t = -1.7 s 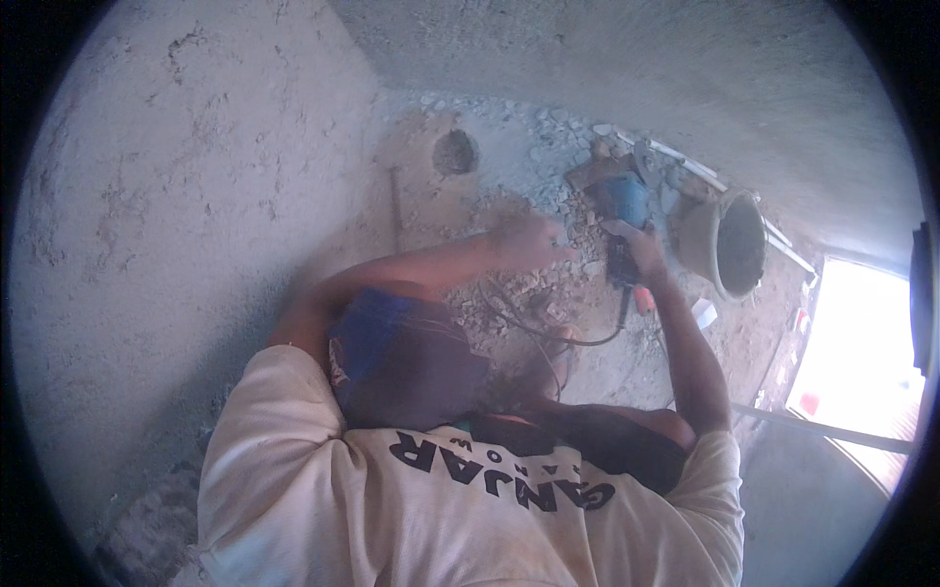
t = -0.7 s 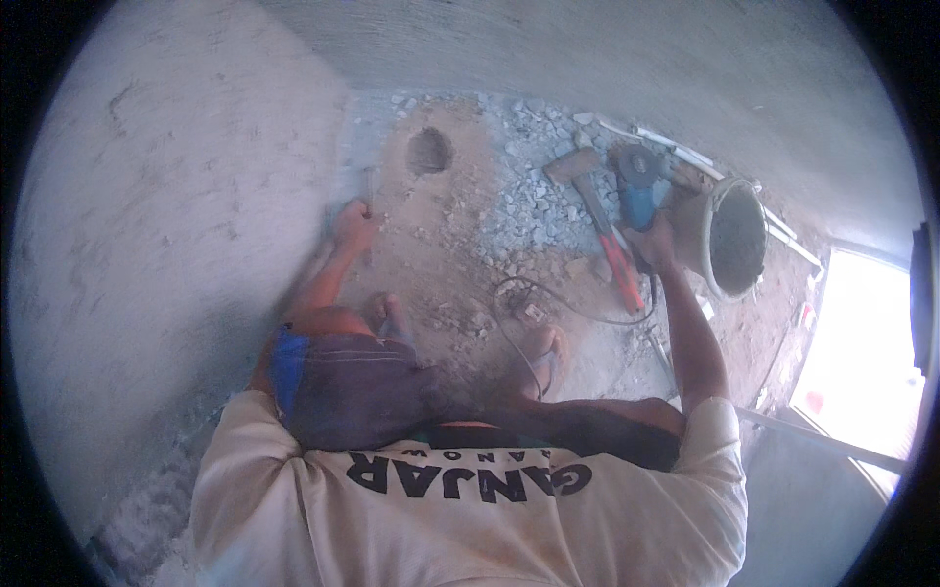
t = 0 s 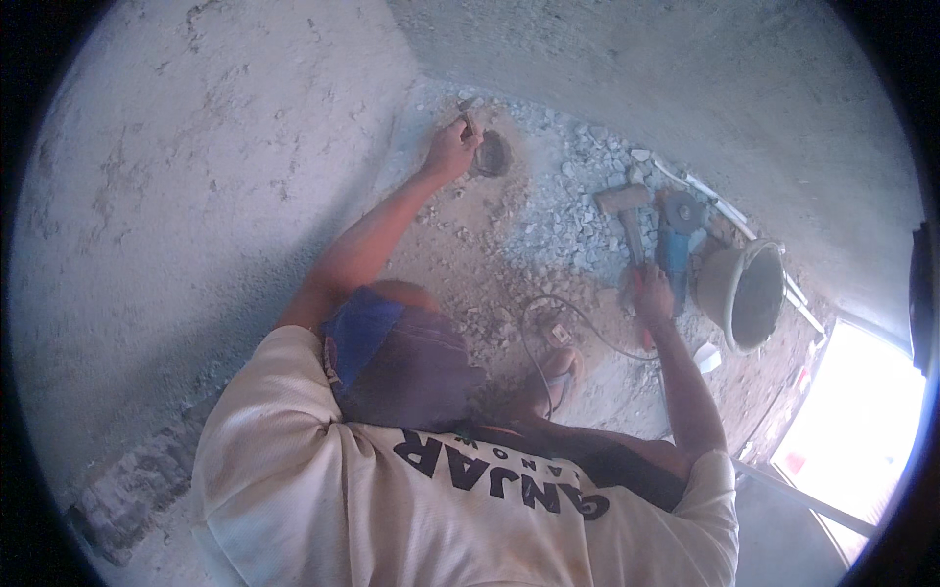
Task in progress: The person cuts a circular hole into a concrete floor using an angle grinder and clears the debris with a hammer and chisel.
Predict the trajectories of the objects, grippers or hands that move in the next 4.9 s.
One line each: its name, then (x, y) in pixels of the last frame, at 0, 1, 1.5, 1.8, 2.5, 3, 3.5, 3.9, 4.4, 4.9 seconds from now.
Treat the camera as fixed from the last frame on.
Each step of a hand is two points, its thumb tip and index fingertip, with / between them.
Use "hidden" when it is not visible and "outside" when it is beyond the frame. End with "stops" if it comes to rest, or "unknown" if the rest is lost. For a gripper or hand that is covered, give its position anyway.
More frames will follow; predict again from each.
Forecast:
red-handled hammer: (634, 249) (514, 135) (484, 135) (578, 89) (615, 87) (603, 87) (503, 118) (517, 110) (422, 154) (536, 232)
metal chisel: (470, 123) (500, 138) (496, 142) (499, 147) (481, 133) (488, 136) (487, 152) (474, 158) (470, 184) (464, 185)
left hand: (482, 138)/(476, 132) (507, 151)/(505, 147) (509, 159)/(504, 155) (507, 162)/(502, 159) (497, 144)/(495, 142) (495, 152)/(493, 151) (502, 166)/(501, 161) (491, 171)/(491, 164) (484, 188)/(487, 180) (479, 187)/(480, 179)
right hand: (638, 276)/(647, 269) (622, 230)/(634, 232) (565, 187)/(586, 188) (590, 144)/(614, 143) (615, 140)/(633, 151) (600, 141)/(615, 152) (557, 193)/(580, 187) (566, 180)/(586, 179) (580, 277)/(595, 274) (581, 296)/(593, 290)

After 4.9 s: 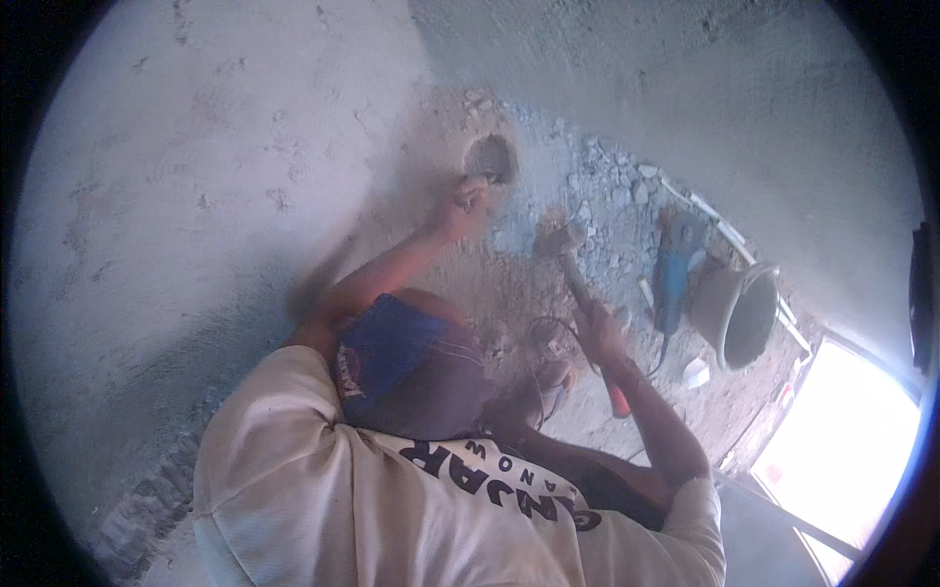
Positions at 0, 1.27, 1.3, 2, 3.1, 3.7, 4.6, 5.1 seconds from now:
red-handled hammer: (579, 291) (591, 256) (597, 244) (637, 111) (550, 147) (562, 178) (592, 244) (587, 246)
metal chisel: (470, 195) (488, 147) (488, 148) (479, 143) (471, 145) (474, 140) (473, 163) hidden
left hand: (483, 194)/(484, 186) (486, 159)/(486, 157) (487, 160)/(487, 158) (480, 159)/(482, 157) (480, 157)/(479, 157) (481, 155)/(481, 155) (482, 171)/(474, 169) (506, 174)/(504, 161)
right hand: (579, 312)/(590, 305) (589, 284)/(601, 282) (593, 276)/(606, 274) (608, 162)/(623, 160) (561, 191)/(580, 188) (563, 213)/(581, 211) (589, 235)/(608, 220) (598, 231)/(596, 244)

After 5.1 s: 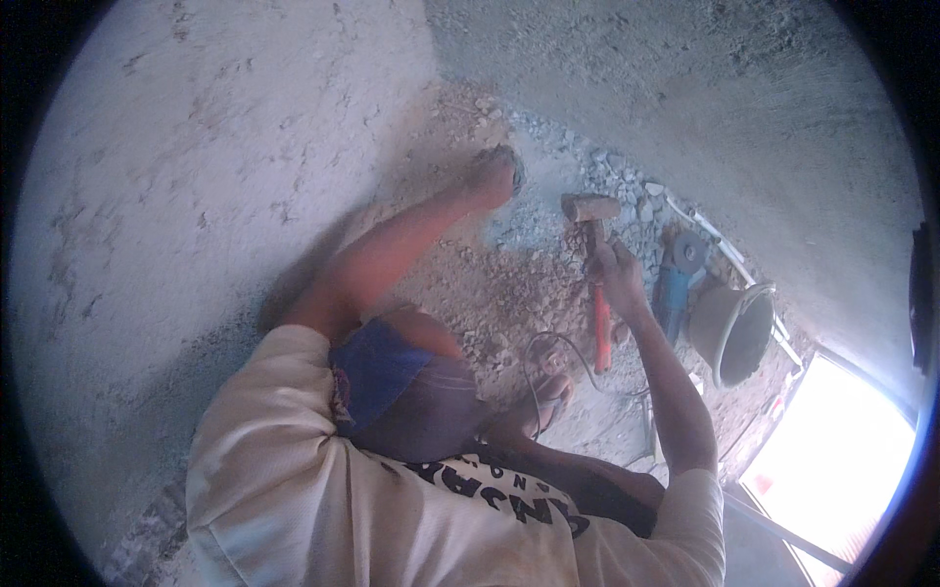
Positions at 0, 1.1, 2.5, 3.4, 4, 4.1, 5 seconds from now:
red-handled hammer: (596, 264) (531, 190) stops
small brush: hidden (614, 331) (527, 177) (529, 148) (535, 167) (534, 161) hidden
left hand: (517, 185)/(515, 171) (508, 192)/(512, 186) (446, 196)/(437, 169) stops
right hand: (607, 250)/(604, 262) (636, 292)/(629, 303) (535, 179)/(537, 178) (541, 165)/(543, 163) (537, 177)/(540, 176) (537, 175)/(540, 174) (494, 180)/(498, 166)

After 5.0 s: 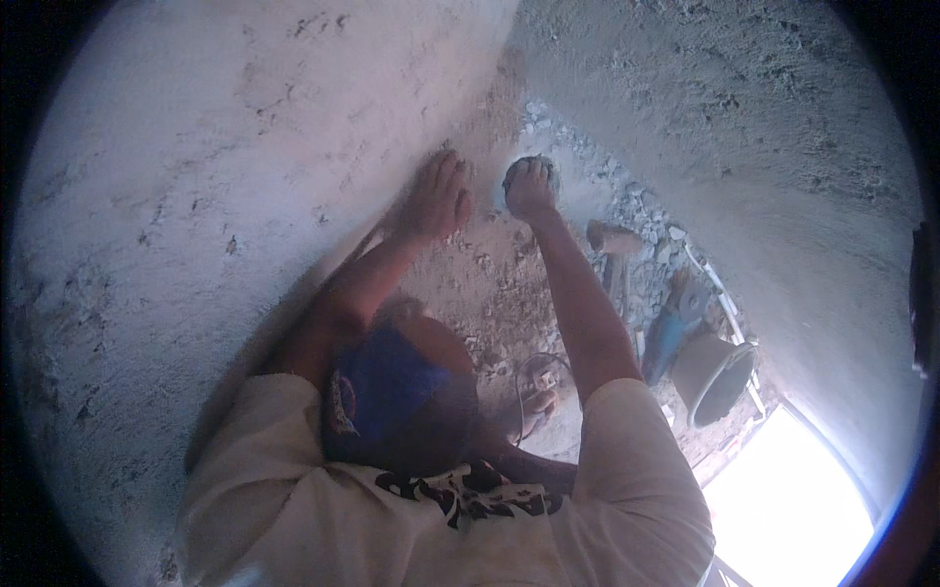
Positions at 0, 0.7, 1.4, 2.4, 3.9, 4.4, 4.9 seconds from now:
red-handled hammer: (615, 279) (615, 279) (615, 279) (615, 279) (628, 347) (740, 400) (637, 298)
left hand: (465, 194)/(461, 163) (464, 195)/(460, 166) (458, 195)/(453, 164) (466, 186)/(462, 158) (540, 160)/(534, 153) (535, 175)/(533, 160) (539, 176)/(535, 161)
right hand: (512, 182)/(517, 167) (522, 253)/(522, 235) (505, 185)/(503, 179) (622, 309)/(637, 296) (596, 299)/(589, 304) (660, 298)/(672, 295) (584, 272)/(600, 271)

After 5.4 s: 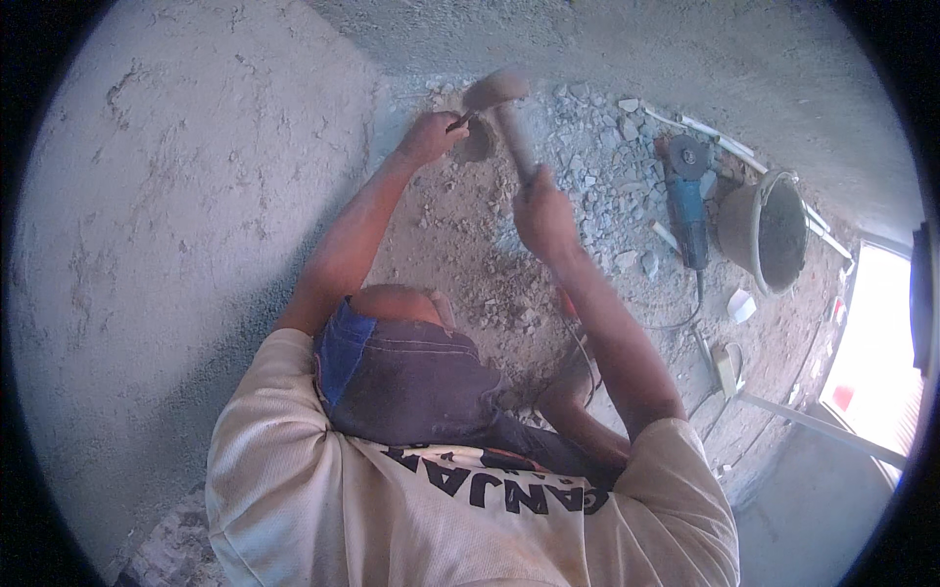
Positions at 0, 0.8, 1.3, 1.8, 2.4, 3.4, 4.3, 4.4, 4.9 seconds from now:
red-handled hammer: (519, 147) (550, 132) (530, 129) (509, 148) (505, 149) (609, 85) (570, 107) (612, 106) (635, 81)
right hand: (526, 184)/(543, 172) (539, 171)/(557, 159) (526, 172)/(540, 164) (519, 184)/(534, 177) (509, 198)/(528, 181) (535, 134)/(558, 119) (521, 154)/(538, 146) (528, 148)/(546, 139) (564, 115)/(583, 108)

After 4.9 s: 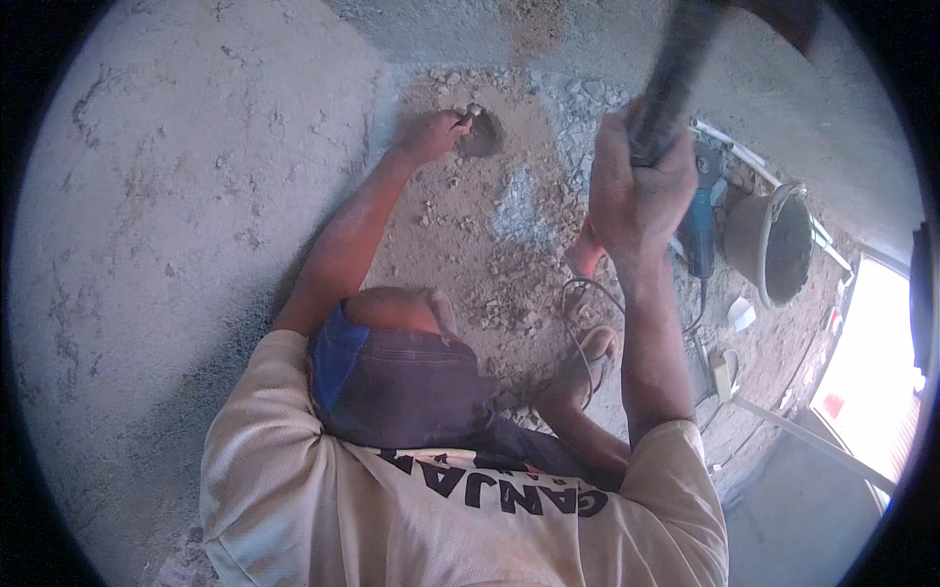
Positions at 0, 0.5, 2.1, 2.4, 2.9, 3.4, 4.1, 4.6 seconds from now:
red-handled hammer: (668, 91) (614, 79) (552, 91) (729, 73) (623, 98) (613, 121) (593, 102) (601, 132)
metal chisel: (466, 119) (463, 119) (441, 120) (463, 105) (467, 113) (468, 109) (447, 100) (463, 102)
left hand: (473, 124)/(465, 124) (473, 124)/(462, 127) (457, 122)/(452, 121) (473, 115)/(468, 116) (473, 125)/(469, 123) (483, 112)/(483, 112) (460, 113)/(457, 111) (465, 121)/(468, 120)
right hand: (599, 128)/(619, 121) (572, 138)/(594, 125) (551, 149)/(573, 137) (638, 89)/(655, 84) (584, 157)/(597, 150) (584, 178)/(600, 163) (567, 164)/(581, 155) (577, 188)/(592, 181)

